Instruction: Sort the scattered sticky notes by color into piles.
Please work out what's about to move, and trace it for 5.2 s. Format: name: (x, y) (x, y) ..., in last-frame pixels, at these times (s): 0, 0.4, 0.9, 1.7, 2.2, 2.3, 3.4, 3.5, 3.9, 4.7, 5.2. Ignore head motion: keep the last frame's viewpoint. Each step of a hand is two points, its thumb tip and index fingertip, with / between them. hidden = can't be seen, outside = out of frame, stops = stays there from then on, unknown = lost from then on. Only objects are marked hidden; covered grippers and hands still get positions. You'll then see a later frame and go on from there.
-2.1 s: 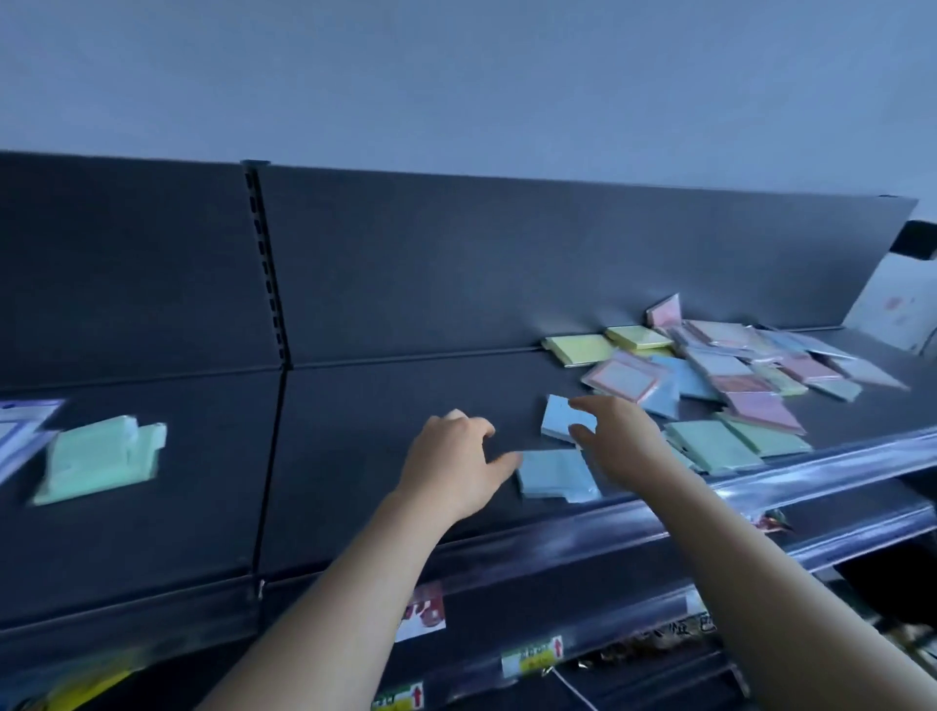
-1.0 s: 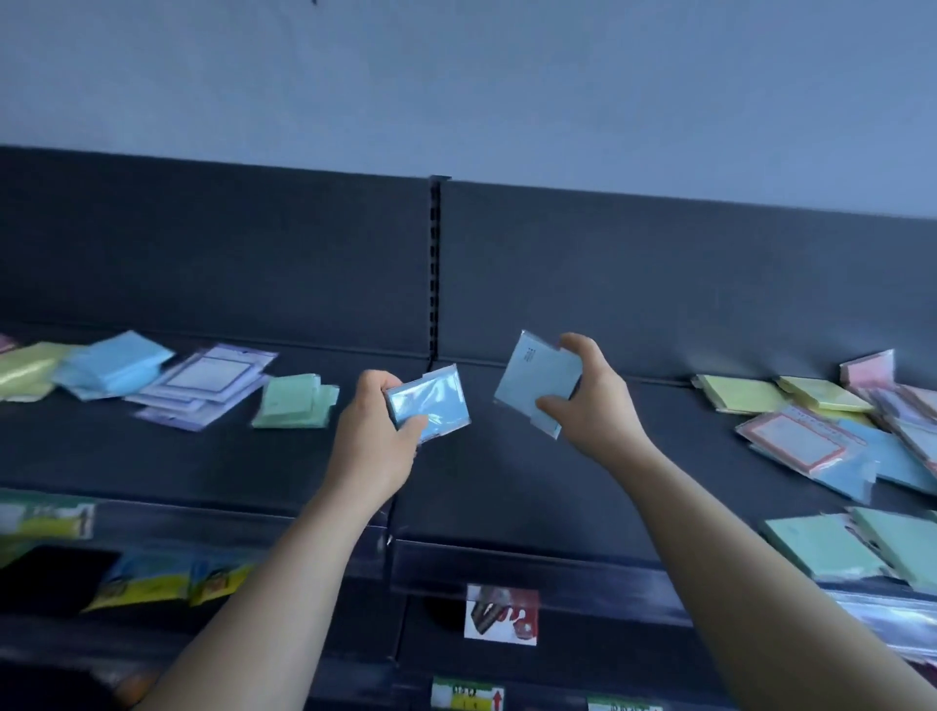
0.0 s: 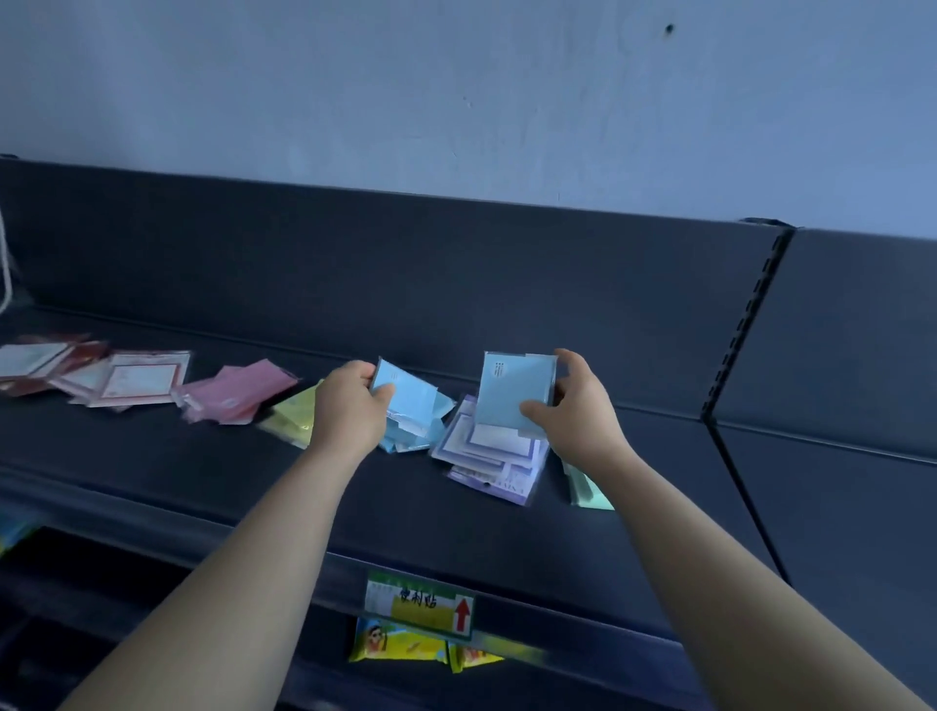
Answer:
blue sticky note pad: (404, 396) (398, 415) (398, 415) hidden hidden hidden hidden hidden hidden hidden hidden
blue sticky note pad: (515, 391) (454, 372) (405, 395) stops
green sticky note pad with hang tag: outside outside outside outside outside outside outside outside outside (649, 468) (625, 469)
green sticky note pad: outside outside outside outside outside outside outside outside outside (751, 465) (635, 432)
left hand: (384, 384)/(384, 384) (369, 383)/(372, 392) (356, 376)/(360, 369) (669, 466)/(671, 445) outside outside outside outside outside (571, 453)/(575, 423) (552, 426)/(545, 422)
right hand: (531, 403)/(548, 354) (470, 377)/(481, 349) (426, 392)/(435, 396) (791, 512)/(798, 486) outside outside outside outside outside (768, 471)/(757, 443) (648, 439)/(648, 417)

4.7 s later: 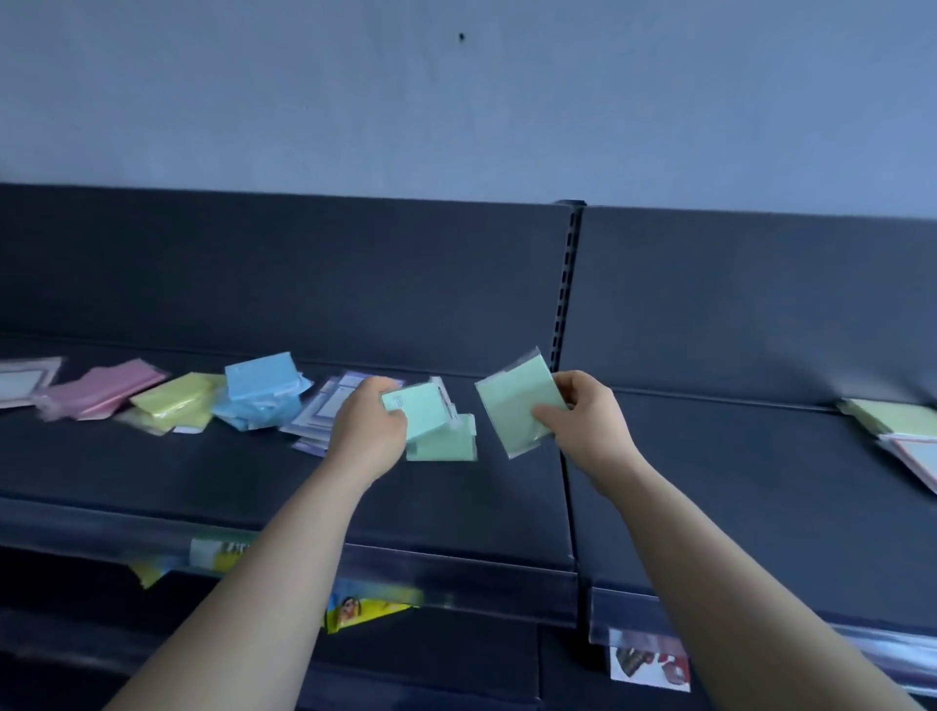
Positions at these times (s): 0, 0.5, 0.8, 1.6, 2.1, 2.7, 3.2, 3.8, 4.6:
green sticky note pad with hang tag: (417, 409) (395, 411) (395, 411) hidden hidden hidden hidden hidden hidden
green sticky note pad: (521, 403) (452, 391) (443, 406) (436, 412) stops
orange-bordered white note pack: (916, 457) (916, 457) (916, 457) (916, 457) (916, 457) (888, 479) (800, 445) (620, 401) (333, 406)
blue sticky note pad: hidden hidden hidden hidden hidden outside (898, 459) (706, 397) (440, 372)
left hand: (388, 411)/(398, 386) (387, 393)/(387, 391) (388, 393)/(386, 397) (637, 411)/(633, 400) (872, 433)/(843, 419) (901, 491)/(843, 464) (802, 452)/(762, 434) (598, 409)/(584, 399) (308, 416)/(300, 401)
right hand: (544, 408)/(538, 386) (465, 395)/(470, 377) (455, 406)/(457, 403) (727, 438)/(735, 420) outside outside (917, 468)/(914, 431) (726, 406)/(722, 362) (465, 380)/(465, 344)

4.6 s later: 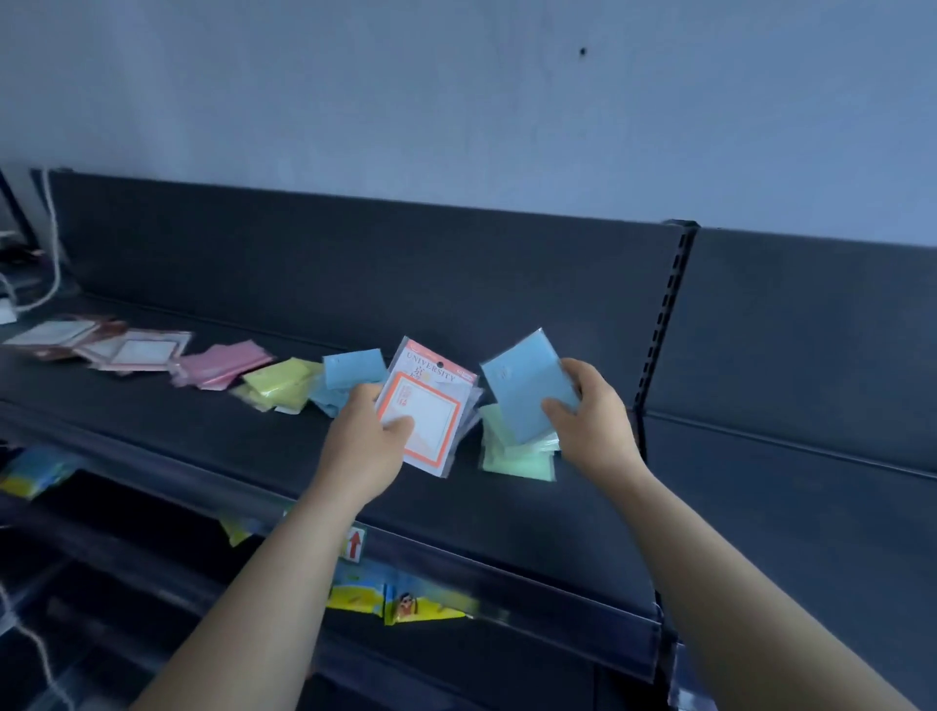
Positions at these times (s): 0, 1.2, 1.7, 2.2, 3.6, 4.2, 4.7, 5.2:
orange-bordered white note pack: (425, 406) (217, 349) (179, 332) (163, 273) (139, 337) stops
blue sticky note pad: (530, 386) (345, 360) (354, 364) stops
left hand: (400, 412)/(393, 396) (200, 355)/(205, 343) (155, 340)/(165, 330) (132, 293)/(144, 264) (178, 328)/(197, 315) (406, 417)/(417, 406) (664, 455)/(665, 433) (882, 462)/(867, 446)
right hand: (555, 398)/(558, 360) (361, 365)/(377, 355) (209, 342)/(234, 336) (178, 293)/(190, 281) (230, 341)/(256, 324) (476, 445)/(501, 426) (754, 515)/(782, 510) outside

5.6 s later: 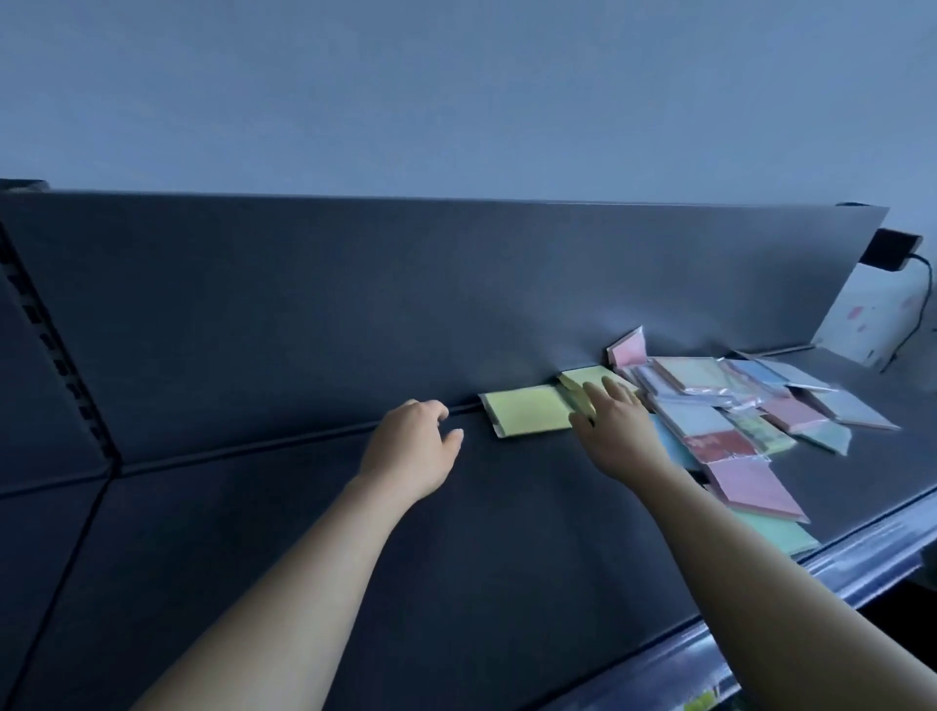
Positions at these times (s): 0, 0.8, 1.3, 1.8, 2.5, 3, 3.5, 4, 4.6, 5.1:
yellow sticky note pad: (527, 409) (522, 433) (343, 481) outside hidden hidden hidden hidden hidden hidden
square yellow sticky note pad: (590, 381) (546, 413) (402, 458) outside outside outside outside outside stops
left hand: (458, 423)/(444, 408) (517, 445)/(483, 415) (302, 475)/(281, 449) outside unknown
right hand: (574, 415)/(584, 394) (554, 424)/(551, 405) (413, 460)/(424, 440) outside/(6, 522) outside outside outside outside outside outside

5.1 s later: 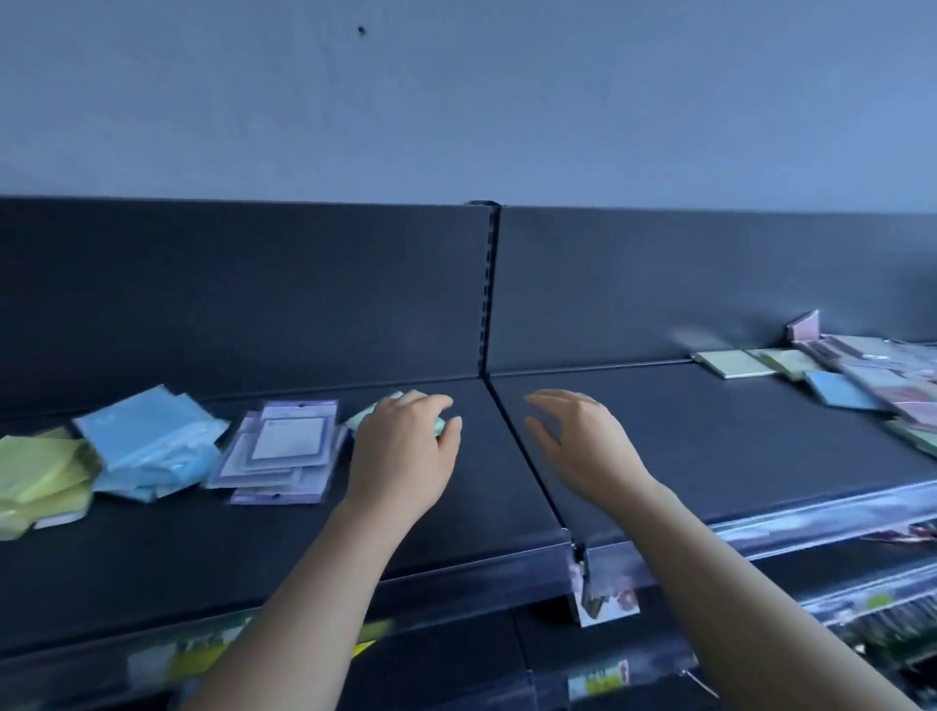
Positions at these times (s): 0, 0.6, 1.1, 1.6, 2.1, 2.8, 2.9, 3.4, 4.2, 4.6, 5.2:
yellow sticky note pad: (733, 364) (733, 364) (733, 364) (733, 364) (712, 388) (625, 388) (597, 395) (338, 442) outside (4, 465) hidden
square yellow sticky note pad: (792, 362) (792, 362) (792, 362) (784, 364) (765, 377) (696, 363) (668, 365) (449, 403) (157, 379) (34, 404) (1, 443)
left hand: (452, 409)/(449, 392) (647, 380)/(635, 368) (726, 370)/(711, 365) (741, 382)/(725, 376) (722, 399)/(677, 375) (612, 395)/(612, 387) (582, 402)/(581, 393) (308, 464)/(305, 441) outside outside outside
right hand: (543, 419)/(547, 419) (726, 399)/(726, 402) (792, 378)/(790, 391) (786, 382)/(778, 389) (763, 390)/(772, 368) (707, 363)/(696, 330) (680, 366)/(668, 331) (477, 400)/(450, 358) (193, 375)/(177, 337) (58, 395)/(65, 363) (33, 403)/(65, 367)

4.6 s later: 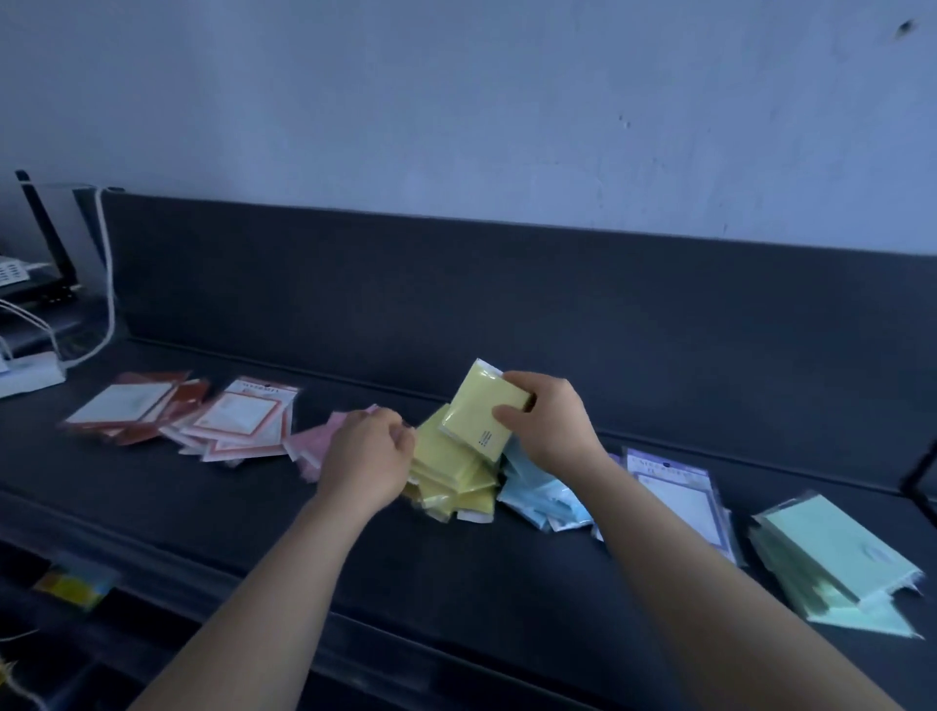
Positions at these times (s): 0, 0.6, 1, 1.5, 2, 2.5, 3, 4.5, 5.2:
square yellow sticky note pad: (485, 409) (451, 433) (451, 433) (451, 433) hidden hidden hidden hidden hidden
left hand: (405, 426)/(405, 435) (423, 412)/(429, 401) (553, 447)/(554, 426) outside/(922, 542) outside outside outside outside outside
right hand: (501, 406)/(501, 375) (487, 410)/(501, 379) (645, 462)/(648, 440) outside outside outside outside outside outside

